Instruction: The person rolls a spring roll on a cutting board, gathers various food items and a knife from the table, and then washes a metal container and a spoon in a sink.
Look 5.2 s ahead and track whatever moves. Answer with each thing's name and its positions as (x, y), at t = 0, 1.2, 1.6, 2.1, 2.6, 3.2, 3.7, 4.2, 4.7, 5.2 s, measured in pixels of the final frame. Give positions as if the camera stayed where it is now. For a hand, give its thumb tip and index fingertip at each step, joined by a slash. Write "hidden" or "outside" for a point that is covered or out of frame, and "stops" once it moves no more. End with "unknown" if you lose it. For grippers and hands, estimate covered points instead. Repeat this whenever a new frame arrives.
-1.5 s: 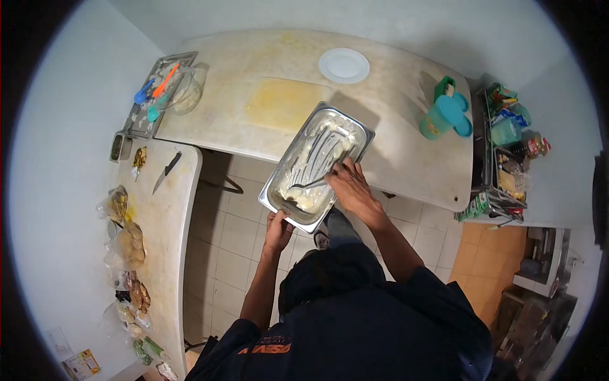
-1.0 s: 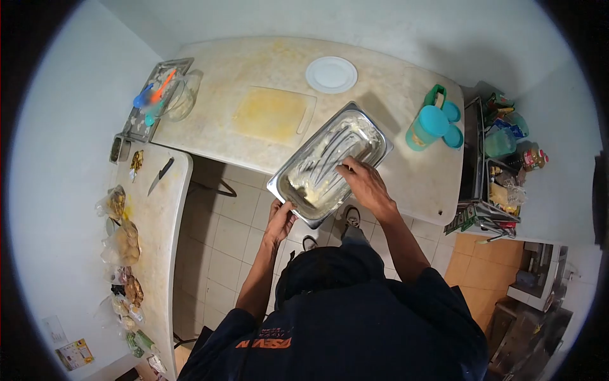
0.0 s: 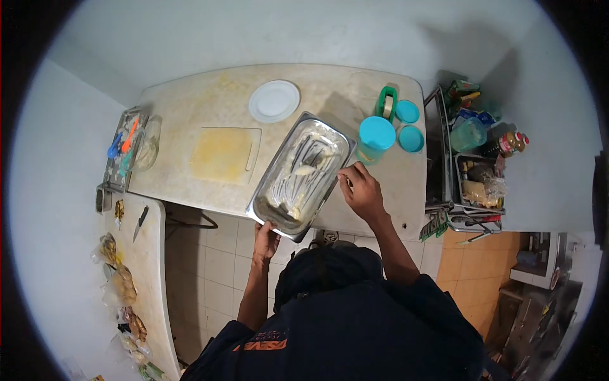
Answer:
rectangular steel pan: (302, 176) (315, 207) (336, 216) (352, 223) (352, 216) (350, 208) (352, 205) (421, 237) (493, 266) (514, 264)
metal spoon: (320, 171) (340, 223) (362, 232) (365, 243) (357, 248) (366, 230) (372, 231) (446, 255) (510, 283) (529, 278)
left hand: (273, 222)/(269, 218) (282, 255)/(283, 240) (294, 257)/(296, 243) (304, 256)/(307, 248) (307, 249)/(311, 240) (303, 242)/(305, 237) (305, 242)/(308, 236) (372, 256)/(371, 258) (466, 278)/(469, 273) (496, 265)/(497, 264)
right hand: (343, 177)/(344, 175) (353, 239)/(355, 235) (371, 245)/(373, 242) (382, 259)/(383, 255) (374, 259)/(374, 255) (385, 251)/(387, 246) (378, 254)/(380, 249) (450, 276)/(453, 272) (511, 295)/(513, 293) (527, 289)/(529, 285)

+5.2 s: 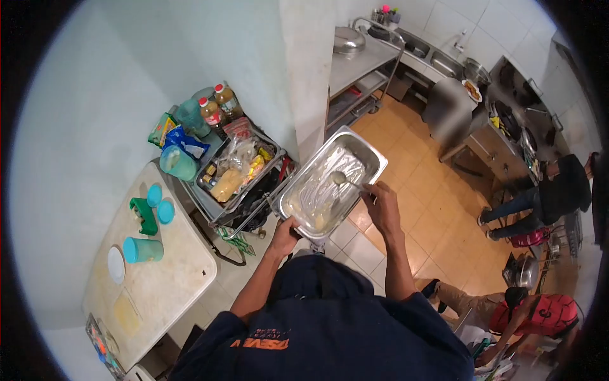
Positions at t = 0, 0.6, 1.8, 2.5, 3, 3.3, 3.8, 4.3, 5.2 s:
rectangular steel pan: (329, 185) (328, 182) (393, 90) (420, 48) (441, 48) (445, 47) (447, 51) (446, 52) (446, 57)
metal spoon: (350, 183) (355, 154) (407, 90) (423, 54) (444, 53) (448, 51) (450, 49) (448, 59) (448, 62)
left hand: (295, 221)/(301, 215) (303, 224)/(305, 211) (382, 109)/(386, 108) (412, 54)/(413, 56) (434, 51)/(432, 53) (439, 48)/(437, 51) (442, 52)/(440, 54) (443, 55)/(442, 57) (441, 60)/(441, 61)
right hand: (364, 194)/(365, 186) (374, 161)/(374, 158) (417, 94)/(417, 94) (447, 47)/(447, 49) (464, 51)/(465, 49) (463, 49)/(464, 49) (452, 48)/(452, 49) (452, 59)/(451, 59) (454, 61)/(451, 61)

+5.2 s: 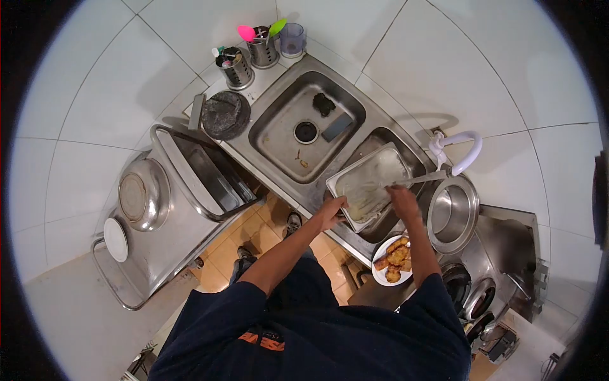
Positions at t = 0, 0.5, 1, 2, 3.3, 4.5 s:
rectangular steel pan: (370, 187) (369, 180) (373, 174) (372, 188) (368, 180) (372, 174)
metal spoon: (375, 194) (365, 197) (368, 200) (362, 193) (353, 185) hidden
left hand: (345, 201)/(346, 203) (348, 203)/(340, 186) (353, 197)/(338, 185) (343, 196)/(345, 200) (342, 197)/(334, 179) (350, 193)/(337, 173)
right hand: (393, 195)/(388, 189) (380, 203)/(374, 198) (378, 203)/(376, 201) (376, 190)/(375, 187) (364, 186)/(359, 182) (374, 182)/(375, 173)

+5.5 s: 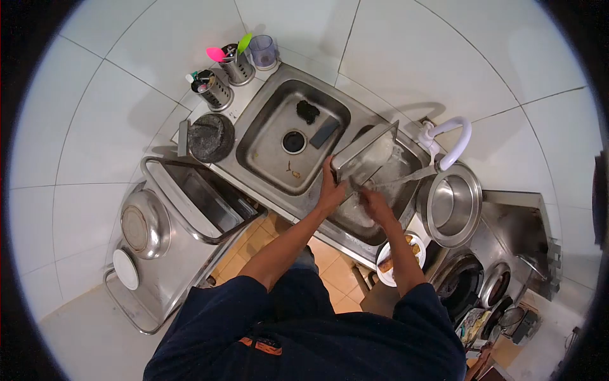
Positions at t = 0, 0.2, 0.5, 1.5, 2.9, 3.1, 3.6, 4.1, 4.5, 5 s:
rectangular steel pan: (367, 160) (370, 160) (375, 160) (361, 184) (341, 190) (337, 191) (327, 204) (343, 195) (356, 189) (362, 179)
metal spoon: (356, 189) (355, 192) (355, 195) hidden (368, 165) (370, 146) (325, 115) (345, 167) (376, 174) (338, 190)
dark green scouring pad: (307, 111) (307, 111) (307, 111) (307, 111) (307, 111) (307, 111) (302, 110) (339, 153) (372, 172) (340, 183)
left hand: (343, 182)/(332, 154) (344, 182)/(336, 153) (346, 187)/(341, 158) (341, 187)/(338, 158) (320, 203)/(312, 185) (316, 205)/(308, 187) (321, 214)/(314, 190) (335, 207)/(328, 196) (335, 199)/(333, 196) (332, 204)/(335, 202)
right hand: (363, 198)/(358, 191) (363, 199)/(357, 191) (359, 198)/(353, 196) (380, 186)/(382, 185) (365, 172)/(370, 164) (366, 152)/(373, 143) (307, 119)/(303, 105) (350, 177)/(348, 149) (378, 181)/(384, 167) (342, 192)/(342, 179)

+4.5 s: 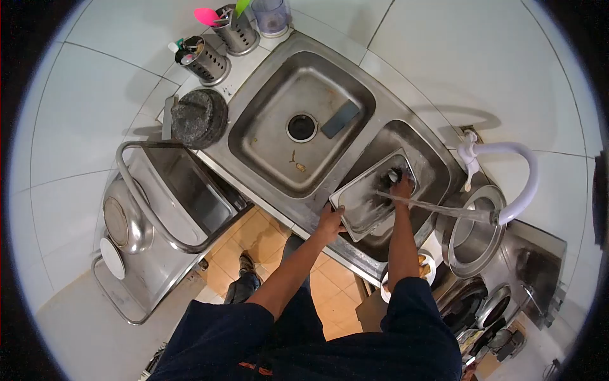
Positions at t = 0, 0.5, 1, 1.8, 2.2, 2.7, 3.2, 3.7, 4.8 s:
rectangular steel pan: (371, 195) (379, 180) (380, 177) (378, 173) (379, 175) stops
metal spoon: (394, 176) (349, 193) (348, 193) (346, 193) (364, 192) (385, 190) (367, 198) (349, 206) hidden
dark green scouring pad: (391, 174) (352, 185) (349, 201) (346, 189) (360, 201) (388, 180) (353, 206) (347, 202) (367, 194)
left hand: (345, 206)/(343, 200) (340, 206)/(344, 204) (337, 201)/(342, 202) (339, 204)/(341, 202) (344, 203)/(340, 202) (343, 204)/(340, 204) (338, 201)/(336, 202) (335, 198)/(332, 199) (341, 203)/(336, 202)
right hand: (396, 184)/(404, 169) (354, 195)/(355, 180) (353, 207)/(345, 202) (343, 195)/(347, 182) (367, 203)/(362, 202) (394, 194)/(387, 180) (356, 212)/(358, 200) (350, 213)/(352, 204) (370, 201)/(365, 196)

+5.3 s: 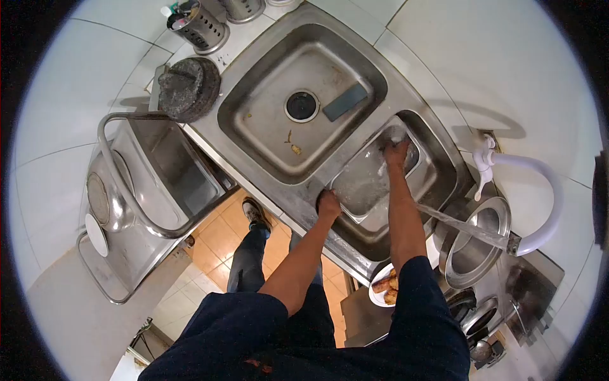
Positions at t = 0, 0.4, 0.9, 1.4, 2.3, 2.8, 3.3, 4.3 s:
rectangular steel pan: (372, 171) (379, 166) (389, 161) (379, 158) (385, 169) (350, 178) (385, 178) (377, 177)
metal spoon: hidden (346, 176) (391, 180) (400, 182) (401, 181) hidden hidden hidden
dark green scouring pad: (386, 144) (352, 172) (374, 181) (382, 176) (402, 180) (396, 157) (392, 157) (339, 191)
left hand: (342, 203)/(337, 195) (340, 195)/(335, 193) (352, 196)/(343, 188) (359, 186)/(363, 172) (362, 162)/(374, 136) (382, 168)/(396, 145) (374, 163)/(387, 146) (355, 159)/(354, 146)
right hand: (387, 143)/(401, 135) (347, 181)/(354, 165) (377, 179)/(379, 177) (394, 178)/(385, 177) (390, 185)/(405, 179) (386, 170)/(388, 151) (391, 168)/(394, 155) (335, 178)/(344, 169)

